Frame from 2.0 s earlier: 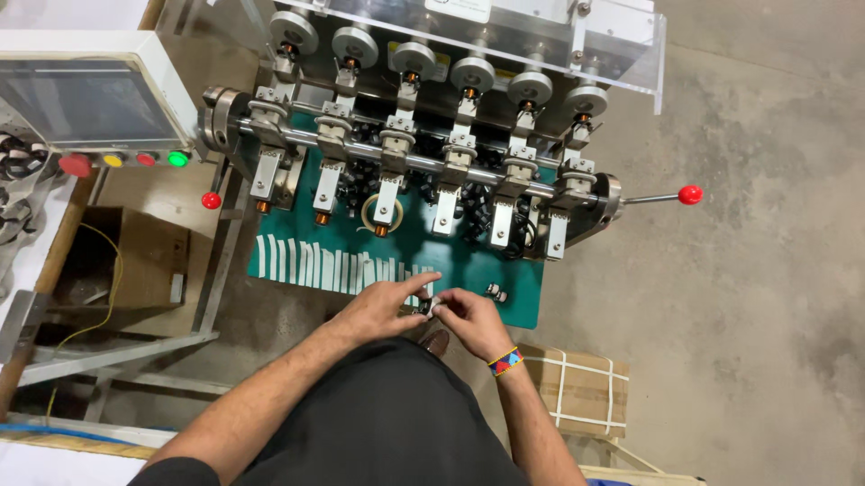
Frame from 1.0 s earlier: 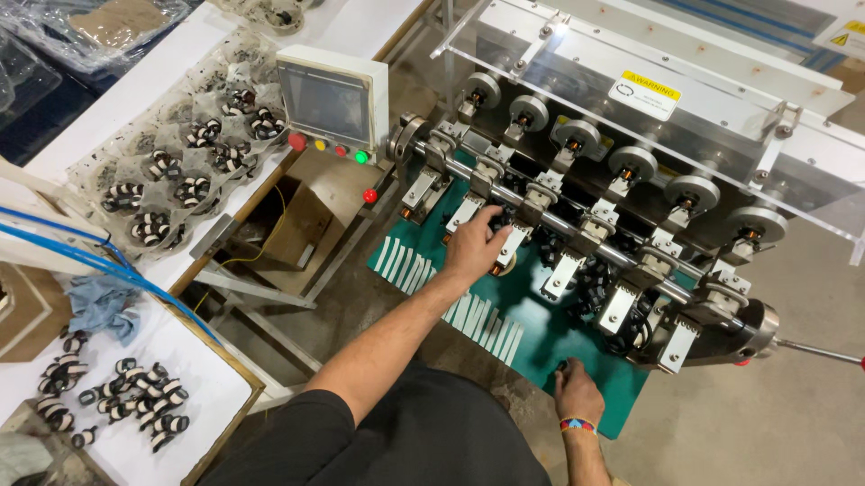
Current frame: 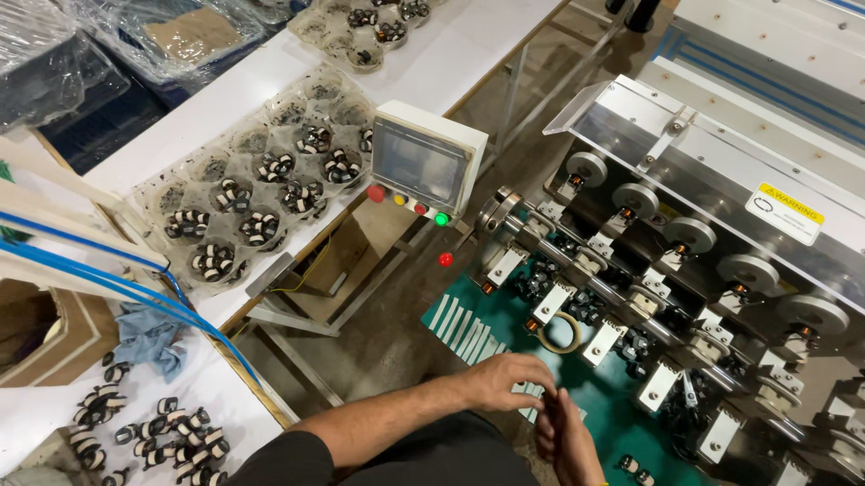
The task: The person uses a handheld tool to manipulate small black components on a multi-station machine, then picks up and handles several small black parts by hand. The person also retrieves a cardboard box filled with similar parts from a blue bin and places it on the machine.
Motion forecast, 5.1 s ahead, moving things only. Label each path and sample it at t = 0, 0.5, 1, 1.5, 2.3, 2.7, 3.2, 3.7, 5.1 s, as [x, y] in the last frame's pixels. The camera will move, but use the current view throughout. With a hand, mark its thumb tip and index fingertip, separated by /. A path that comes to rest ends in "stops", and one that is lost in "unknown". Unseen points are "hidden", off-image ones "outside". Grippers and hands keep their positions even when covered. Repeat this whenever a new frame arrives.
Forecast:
copper coil on black bobbin: [551, 393] [589, 402] [623, 439] [573, 402] [574, 419] [593, 424] [615, 460] [587, 452] [612, 450]
white tape strip: hidden hidden hidden [580, 445] [565, 443] [590, 443] [611, 460] [591, 457] hidden
left hand: [534, 406]/[548, 391] [583, 417]/[589, 392] [604, 444]/[611, 425] [565, 408]/[562, 392] [559, 430]/[588, 398] [586, 439]/[602, 416] [599, 453]/[613, 454] [581, 465]/[618, 421] [487, 356]/[493, 350]
right hand: [566, 393]/[545, 410] [593, 447]/[578, 453] [616, 467]/[597, 476] [578, 438]/[579, 426] [572, 430]/[580, 418] [582, 467]/[572, 467] [627, 466]/[626, 459] [599, 448]/[600, 445] [532, 332]/[513, 339]

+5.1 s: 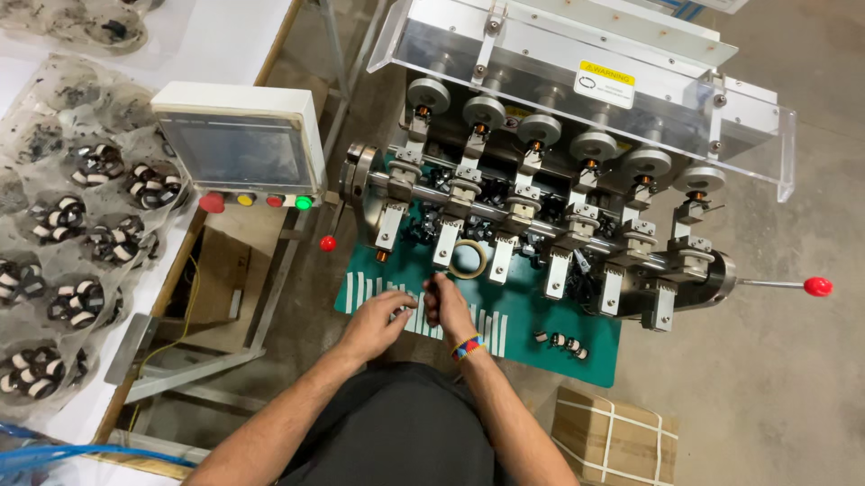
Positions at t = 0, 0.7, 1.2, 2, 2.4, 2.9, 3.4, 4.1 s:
copper coil on black bobbin: [439, 273] [502, 322] [538, 328] [489, 344] [487, 333] [496, 317] [518, 326] [533, 350]
white tape strip: [503, 335] [503, 335] [501, 335] [498, 335] [478, 363] [499, 335] [512, 331] [518, 342]
left hand: [410, 316]/[414, 308] [492, 332]/[497, 310] [514, 333]/[514, 308] [480, 351]/[470, 321] [477, 345]/[482, 312] [490, 325]/[489, 303] [508, 329]/[508, 309] [511, 361]/[517, 325]
right hand: [442, 273]/[428, 288] [508, 331]/[485, 354] [532, 338]/[522, 353] [499, 313]/[498, 309] [486, 358]/[488, 343] [505, 369]/[494, 374] [519, 351]/[515, 354] [542, 336]/[539, 331]

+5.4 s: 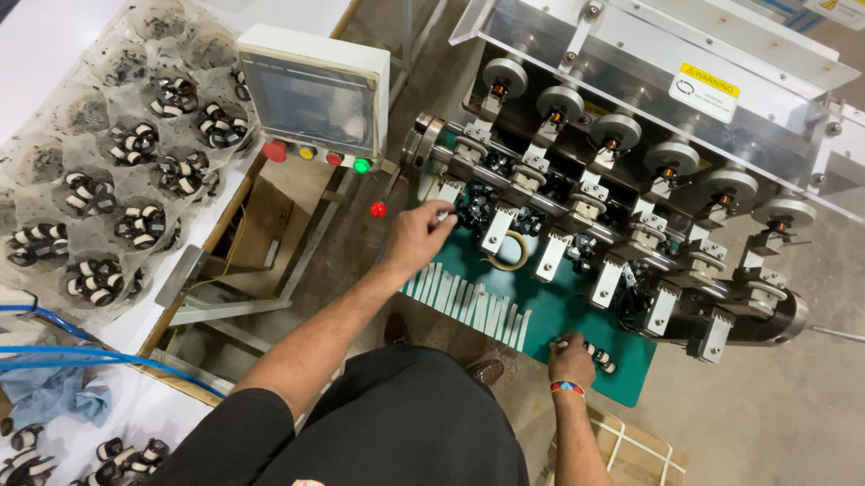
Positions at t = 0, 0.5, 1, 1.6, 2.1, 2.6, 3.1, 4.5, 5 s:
copper coil on black bobbin: hidden [431, 232] [433, 294] [526, 332] [555, 326] [516, 334] [523, 327] [517, 345] [548, 379]
white tape strip: [523, 331] [523, 331] [523, 331] [523, 331] [520, 330] [517, 329] [516, 346] [519, 348] [546, 378]
left hand: [452, 217]/[448, 203] [417, 284]/[434, 274] [429, 309]/[445, 289] [508, 340]/[522, 319] [537, 334]/[533, 316] [507, 341]/[501, 321] [507, 340]/[524, 306] [507, 357]/[542, 311] [532, 370]/[525, 336]
right hand: [552, 342]/[567, 340] [440, 243]/[431, 239] [456, 288]/[446, 320] [533, 338]/[533, 335] [516, 350]/[502, 359] [524, 310]/[521, 303] [516, 337]/[521, 324] [525, 340]/[526, 336] [546, 381]/[553, 373]

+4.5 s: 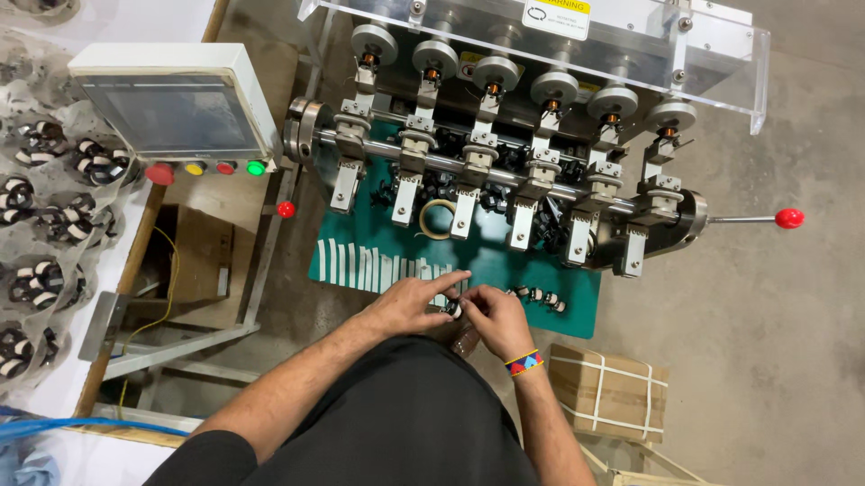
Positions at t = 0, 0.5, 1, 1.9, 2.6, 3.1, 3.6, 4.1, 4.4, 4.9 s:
copper coil on black bobbin: [451, 306] [501, 332] [544, 310] stops
white tape strip: [457, 309] [503, 332] hidden hidden hidden hidden hidden hidden hidden hidden
handful of black bobbins: hidden hidden hidden hidden hidden hidden [481, 227] [462, 269] [459, 295] [498, 313]
left hand: [447, 321]/[469, 269] [486, 328]/[475, 297] [506, 274]/[507, 242] [500, 242]/[503, 217] [514, 225]/[509, 200] [500, 240]/[496, 230] [472, 209]/[492, 210] [474, 233]/[488, 252] [480, 276]/[492, 275] [517, 286]/[522, 304]
right hand: [463, 301]/[466, 296] [502, 335]/[508, 326] [531, 334]/[533, 327] unknown

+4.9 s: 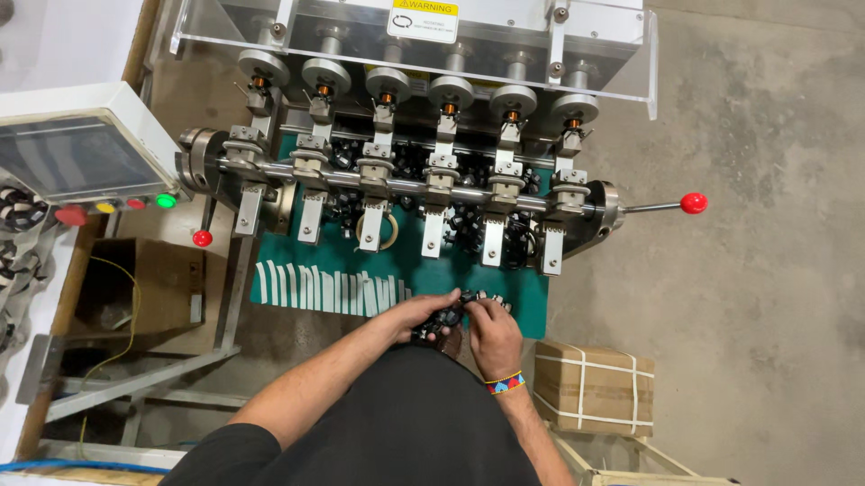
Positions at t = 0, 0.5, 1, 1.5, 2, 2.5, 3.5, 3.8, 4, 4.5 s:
handful of black bobbins: [438, 321] [469, 338] [449, 324] [474, 305] [430, 326] [415, 335] [375, 336] [373, 295] [377, 290] [358, 297]
empty black bobbin: hidden [508, 320] [548, 281] stops
empty black bobbin: hidden hidden hidden hidden hidden hidden hidden hidden [385, 296] [361, 289]
left hand: [454, 292]/[464, 309] [484, 307]/[493, 321] [464, 313]/[462, 299] [484, 314]/[484, 291] [440, 290]/[454, 299] [434, 314]/[431, 301] [386, 314]/[391, 303] [380, 301]/[384, 282] [394, 291]/[387, 274] [377, 306]/[377, 275]
right hand: [471, 315]/[469, 305] [500, 326]/[499, 311] [534, 286]/[534, 278] [527, 287]/[520, 287] [489, 283]/[482, 282] [495, 268]/[489, 270] [450, 265]/[436, 264] [450, 267]/[434, 269] [413, 293]/[410, 283] [402, 290]/[392, 294]

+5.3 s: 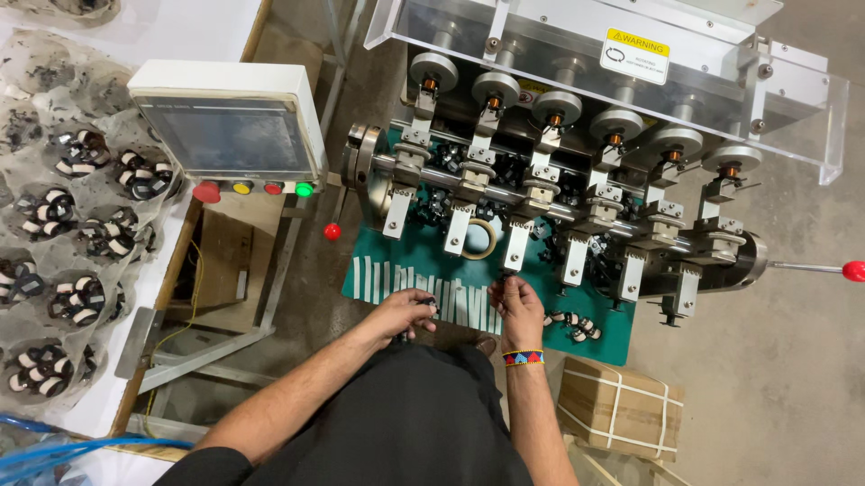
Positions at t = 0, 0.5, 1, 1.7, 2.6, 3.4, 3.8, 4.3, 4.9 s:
handful of black bobbins: [422, 311] [422, 318] [392, 318] [386, 286] hidden hidden hidden hidden hidden
empty black bobbin: hidden [450, 291] [447, 268] stops
empty black bobbin: hidden hidden hidden [379, 287] [389, 246] stops
left hand: [431, 308]/[432, 298] [448, 285]/[443, 294] [403, 269]/[410, 291] [400, 294]/[391, 275] [364, 330]/[352, 314] [336, 364]/[338, 366] [370, 358]/[355, 369] [404, 389]/[392, 397] [414, 413]/[405, 421]
right hand: [514, 280]/[504, 281] [454, 303]/[454, 284] [451, 279]/[447, 273] [450, 268]/[443, 267] [409, 247]/[401, 249] [494, 318]/[506, 304] [537, 317]/[566, 299] [550, 334]/[554, 316] [566, 333]/[569, 310]

